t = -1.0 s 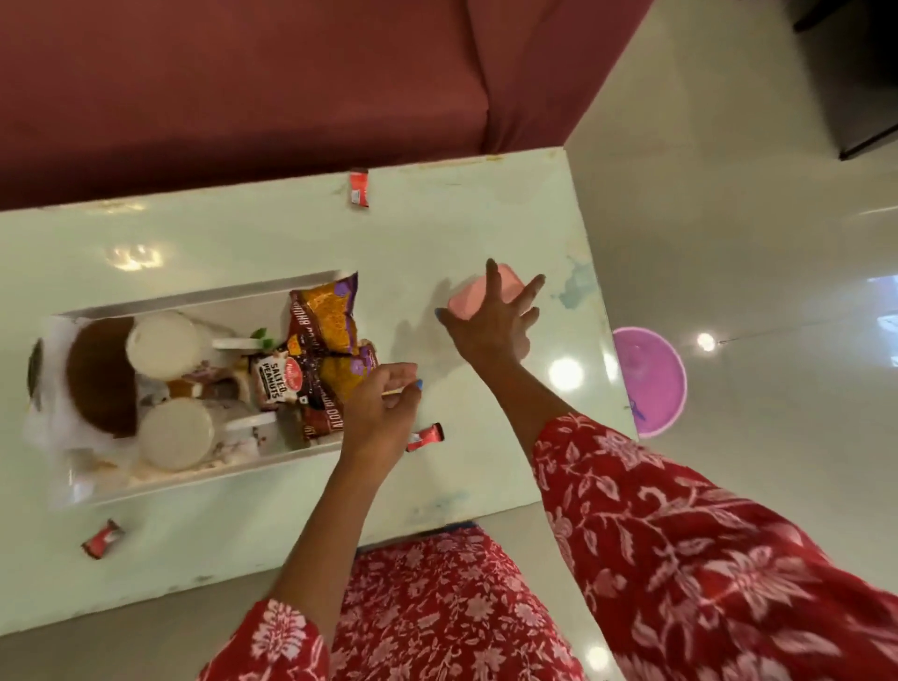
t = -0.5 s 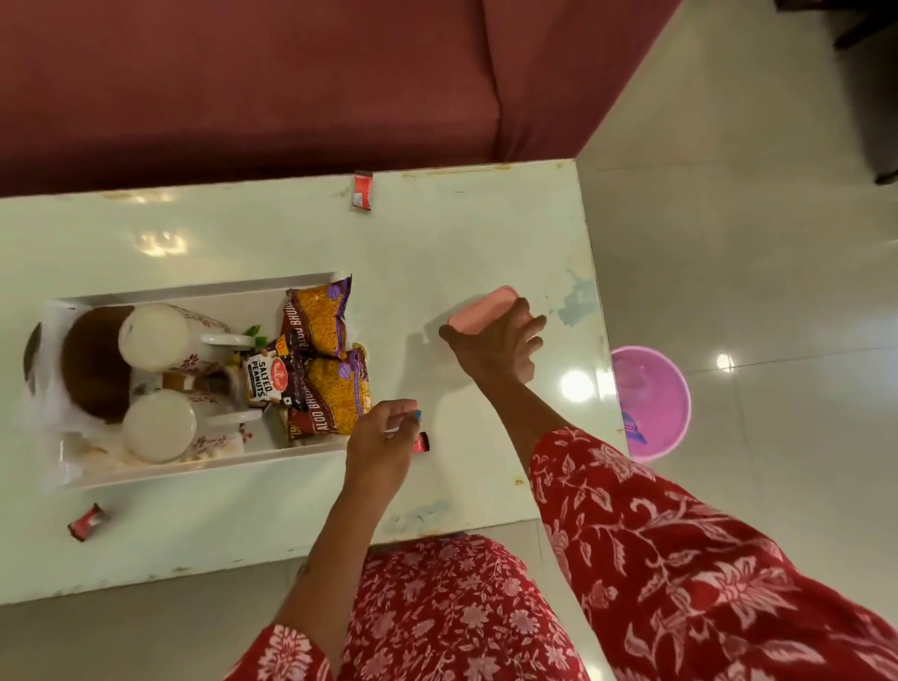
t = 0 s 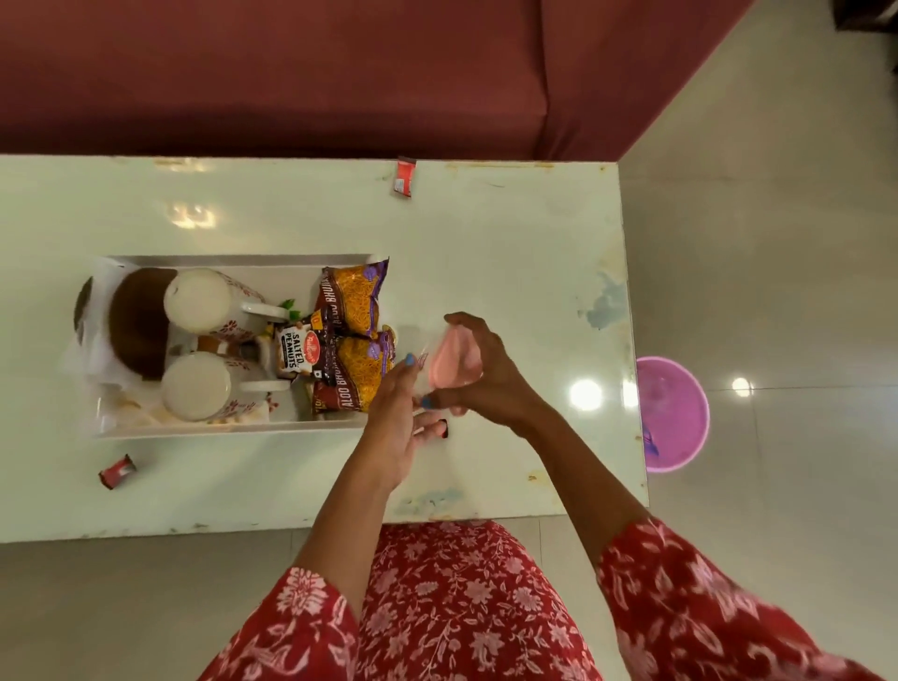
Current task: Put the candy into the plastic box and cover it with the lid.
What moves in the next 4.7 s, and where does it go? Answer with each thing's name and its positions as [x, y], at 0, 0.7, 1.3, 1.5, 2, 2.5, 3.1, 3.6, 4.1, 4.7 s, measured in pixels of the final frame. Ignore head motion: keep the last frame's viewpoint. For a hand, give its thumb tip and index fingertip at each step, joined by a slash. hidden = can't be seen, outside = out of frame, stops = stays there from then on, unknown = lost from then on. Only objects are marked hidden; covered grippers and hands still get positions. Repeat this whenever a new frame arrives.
pink plastic lid: [456, 359] [520, 383] [544, 381] stops
clear plastic box: [428, 368] [442, 379] [470, 388] [466, 363] [446, 353] stops
red wrapped candy: [439, 430] [439, 430] [439, 430] [439, 430] [439, 430] [453, 411] [472, 385] [453, 351] stops
red wrapped candy: [116, 472] [116, 472] [116, 472] [116, 472] [116, 472] [256, 438] [430, 395] [451, 373] stops
red wrapped candy: [404, 177] [404, 177] [404, 177] [404, 177] [404, 177] [404, 177] [404, 177] [404, 177] [404, 174] [460, 305]
left hand: [419, 359]/[424, 362] [406, 371]/[419, 377] [421, 399]/[446, 410] [407, 432]/[426, 441] [257, 490]/[238, 492] [134, 492]/[127, 466] [436, 392]/[414, 382] [419, 356]/[426, 350] [406, 353]/[412, 338] [411, 356]/[416, 323]
right hand: [425, 402]/[445, 318] [482, 396]/[504, 339] [486, 404]/[489, 392] [478, 373]/[490, 361] [425, 448]/[425, 436] [442, 471]/[418, 454] [467, 377]/[466, 367] [455, 292]/[456, 279] [390, 225]/[392, 185] [463, 337]/[451, 315]

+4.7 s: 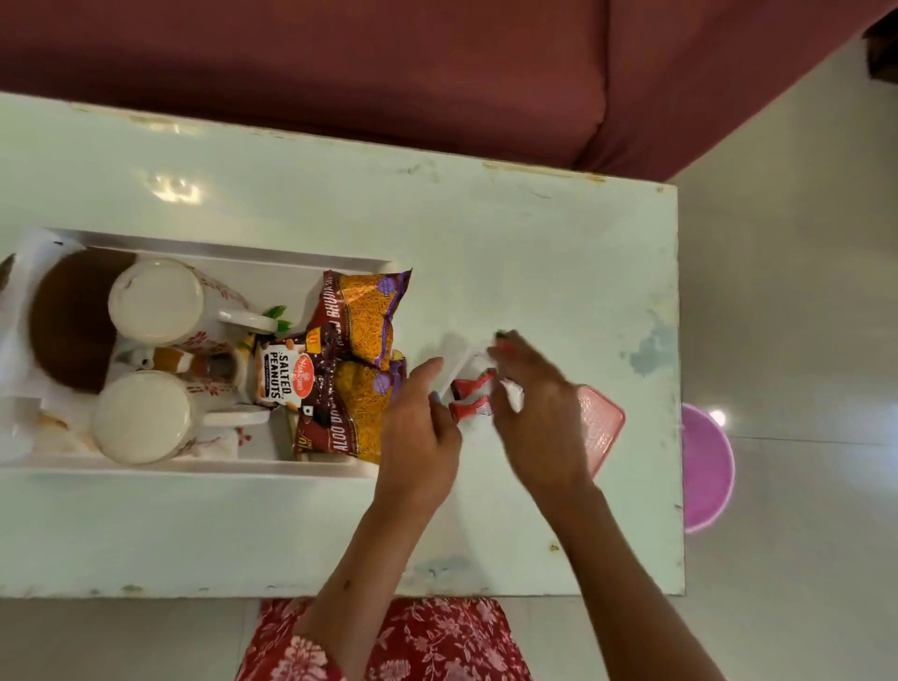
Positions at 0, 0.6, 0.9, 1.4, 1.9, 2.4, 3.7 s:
pink plastic lid: [595, 428] [578, 437] [531, 402] [491, 412] [489, 414] [496, 410] [442, 369]
clear plastic box: [470, 386] [484, 391] [480, 398] [462, 416] hidden hidden hidden
red wrapped candy: [501, 338] [505, 392] [505, 392] hidden hidden hidden hidden
left hand: [432, 396]/[441, 354] [458, 417]/[448, 370] [451, 419]/[447, 383] [484, 453]/[466, 373] [484, 451]/[468, 346] [492, 442]/[471, 347] [333, 460]/[338, 422]
right hand: [500, 378]/[486, 348] [566, 486]/[581, 385] [519, 464]/[535, 345] [491, 462]/[486, 348] [485, 454]/[484, 345] [479, 463]/[498, 347] [473, 389]/[470, 364]

